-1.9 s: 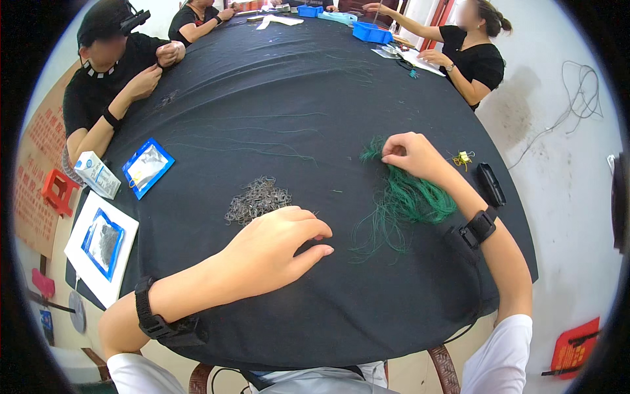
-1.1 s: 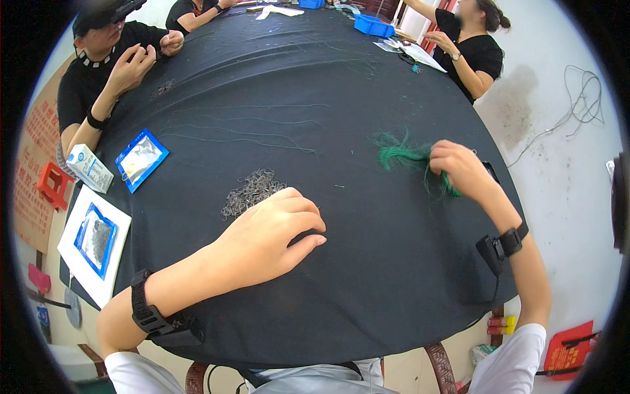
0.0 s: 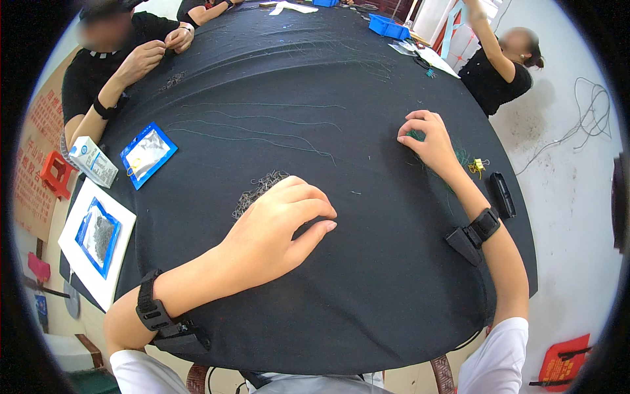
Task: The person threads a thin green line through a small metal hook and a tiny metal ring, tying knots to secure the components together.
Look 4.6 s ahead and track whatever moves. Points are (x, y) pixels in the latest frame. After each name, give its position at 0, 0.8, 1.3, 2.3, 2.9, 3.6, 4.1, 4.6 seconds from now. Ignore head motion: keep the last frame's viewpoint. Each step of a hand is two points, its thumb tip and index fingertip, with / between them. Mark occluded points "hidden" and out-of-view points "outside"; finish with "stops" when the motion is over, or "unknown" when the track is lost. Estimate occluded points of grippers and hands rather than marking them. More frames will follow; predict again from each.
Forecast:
single thin green line: hidden (337, 212) (338, 210) (338, 201) stops
small metal hook: hidden hidden hidden (318, 226) (312, 214) (315, 212) (315, 208) (313, 205)
left hand: (328, 227)/(329, 216) (297, 208)/(296, 201) (300, 216)/(291, 214) (309, 228)/(309, 220) (306, 214)/(307, 209) (306, 216)/(308, 208) (306, 212)/(308, 203) (307, 206)/(307, 199)
right hand: (402, 140)/(404, 136) (343, 208)/(340, 210) (346, 204)/(341, 208) (345, 199)/(342, 200) (343, 200)/(341, 204) (341, 201)/(339, 204) stops

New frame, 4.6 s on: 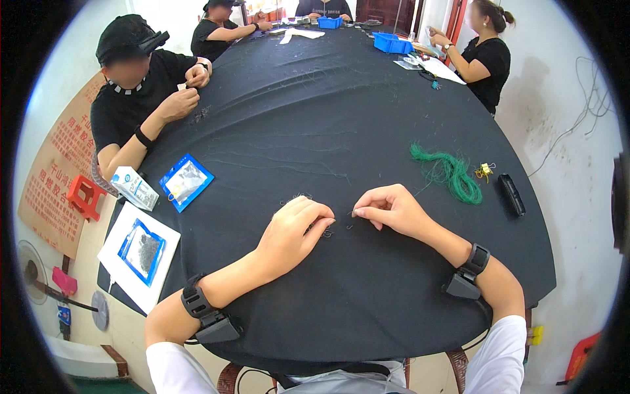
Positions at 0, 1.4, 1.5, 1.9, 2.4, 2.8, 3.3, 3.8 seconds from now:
single thin green line: (353, 215) (350, 230) (350, 230) (350, 236) (353, 236) (353, 239) stops
small metal hook: (334, 220) (346, 231) (346, 231) (347, 235) (350, 236) (350, 237) stops
left hand: (329, 221)/(328, 216) (340, 235)/(341, 225) (340, 234)/(341, 224) (339, 237)/(340, 230) (342, 240)/(343, 233) (341, 240)/(342, 232) (342, 243)/(343, 236) (342, 245)/(345, 235)
right hand: (358, 212)/(356, 214) (360, 232)/(355, 228) (358, 234)/(353, 230) (357, 239)/(351, 237) (358, 238)/(355, 237) (359, 239)/(360, 240) (358, 244)/(359, 244) (359, 244)/(355, 244)

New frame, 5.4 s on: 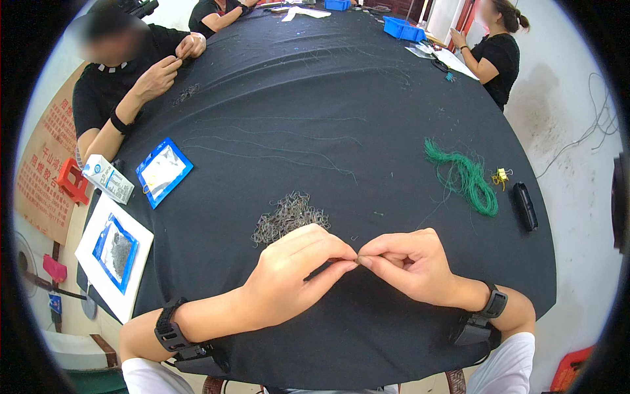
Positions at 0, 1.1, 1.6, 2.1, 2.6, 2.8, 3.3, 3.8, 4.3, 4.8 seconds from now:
single thin green line: (358, 259) (351, 256) (312, 134) (335, 214) (358, 232) (366, 245) (379, 254) (379, 266) stops
small metal hook: (356, 260) (349, 257) (222, 104) hidden hidden hidden hidden (371, 260) (373, 264) (373, 266)
left hand: (348, 265)/(350, 256) (340, 256)/(339, 253) (204, 111)/(223, 111) (127, 89)/(160, 74) (258, 153)/(275, 160) (340, 229)/(347, 231) (348, 241)/(354, 244) (360, 258)/(366, 257) (360, 258)/(367, 262) (360, 261)/(365, 264)
right hand: (366, 259)/(361, 257) (360, 260)/(356, 252) (432, 215)/(414, 197) (422, 216)/(406, 202) (387, 232)/(390, 225) (389, 267)/(394, 259) (405, 259)/(409, 256) (397, 258)/(401, 257) (395, 270)/(401, 264) (399, 268)/(405, 263)

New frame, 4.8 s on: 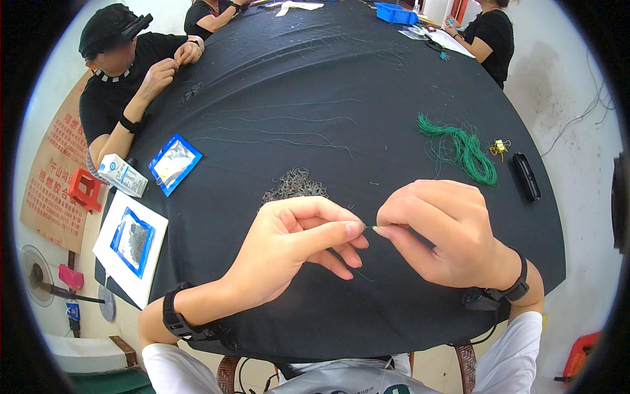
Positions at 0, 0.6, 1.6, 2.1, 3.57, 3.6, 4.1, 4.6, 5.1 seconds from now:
single thin green line: (370, 227) (370, 222) (369, 226) (367, 227) (372, 203) (373, 204) (361, 200) (363, 202) (370, 207)
small metal hook: (365, 227) (363, 222) (363, 228) (360, 230) (356, 210) (356, 210) (353, 202) (356, 203) (360, 212)
left hand: (352, 221)/(358, 226) (350, 219)/(357, 223) (352, 227)/(355, 226) (352, 230)/(357, 226) (345, 212)/(349, 206) (345, 211)/(348, 205) (339, 202)/(346, 198) (334, 213)/(336, 202) (338, 215)/(343, 208)
right hand: (391, 229)/(393, 221) (392, 226)/(394, 217) (392, 226)/(394, 217) (390, 226)/(390, 217) (399, 194)/(391, 199) (399, 193)/(392, 198) (379, 212)/(376, 210) (370, 232)/(368, 222) (384, 228)/(371, 223)

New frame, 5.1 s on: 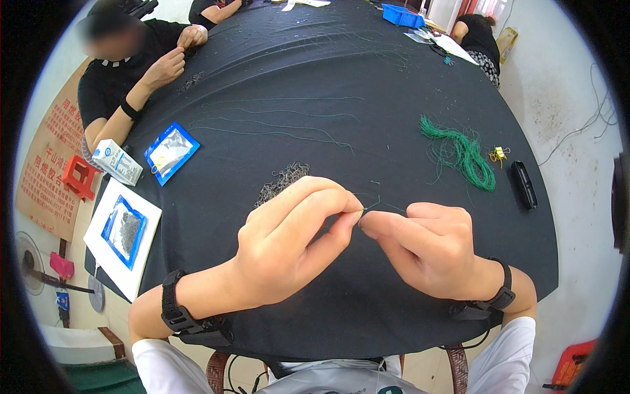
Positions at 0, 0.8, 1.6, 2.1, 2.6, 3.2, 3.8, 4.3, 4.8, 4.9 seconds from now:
single thin green line: (374, 205) (375, 209) (373, 197) (375, 223) (379, 218) (379, 208) (377, 248) (378, 250) (374, 213) (378, 199)
small metal hook: (365, 210) (366, 214) (379, 234) (381, 246) (374, 229) (371, 227) (379, 252) (376, 240) (366, 218) (371, 226)
left hand: (342, 212)/(348, 204) (346, 216)/(354, 206) (358, 239)/(368, 230) (365, 249)/(370, 239) (356, 232)/(360, 221) (353, 225)/(360, 220) (362, 249)/(370, 242) (356, 239)/(363, 228) (349, 219)/(359, 212) (351, 225)/(362, 218)
right hand: (386, 227)/(375, 222) (389, 236)/(388, 223) (397, 229)/(396, 221) (385, 230)/(380, 226) (381, 240)/(374, 230) (388, 258)/(374, 237) (385, 235)/(377, 225) (377, 252)/(365, 252) (386, 258)/(375, 238) (403, 259)/(388, 233)

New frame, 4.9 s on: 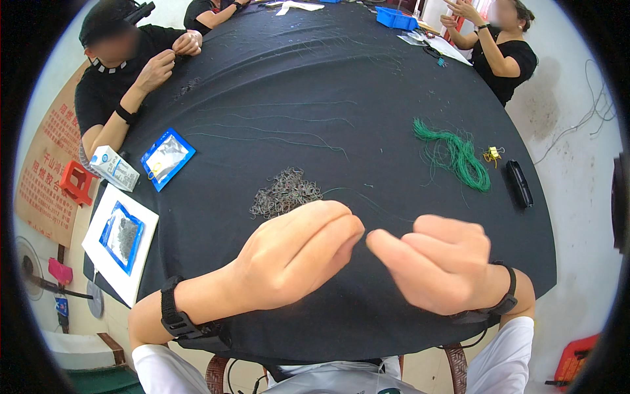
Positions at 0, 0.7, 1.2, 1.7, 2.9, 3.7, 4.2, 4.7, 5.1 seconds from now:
single thin green line: (370, 203) (374, 236) (373, 243) (370, 238) (376, 239) (372, 240) (374, 204) (369, 232) (372, 197)
small metal hook: (364, 230) (373, 239) (374, 246) (370, 236) (376, 243) (376, 238) (374, 238) (371, 232) (373, 237)
left hand: (344, 229)/(355, 222) (349, 243)/(362, 235) (349, 247)/(362, 239) (344, 237)/(356, 229) (352, 247)/(367, 238) (349, 240)/(363, 229) stops
right hand: (397, 261)/(380, 237) (388, 216)/(384, 210) (384, 219)/(375, 216) (373, 245)/(364, 243) (383, 230)/(378, 224) (373, 247)/(368, 245) (392, 247)/(392, 239) (369, 246)/(364, 241) (391, 249)/(387, 236)

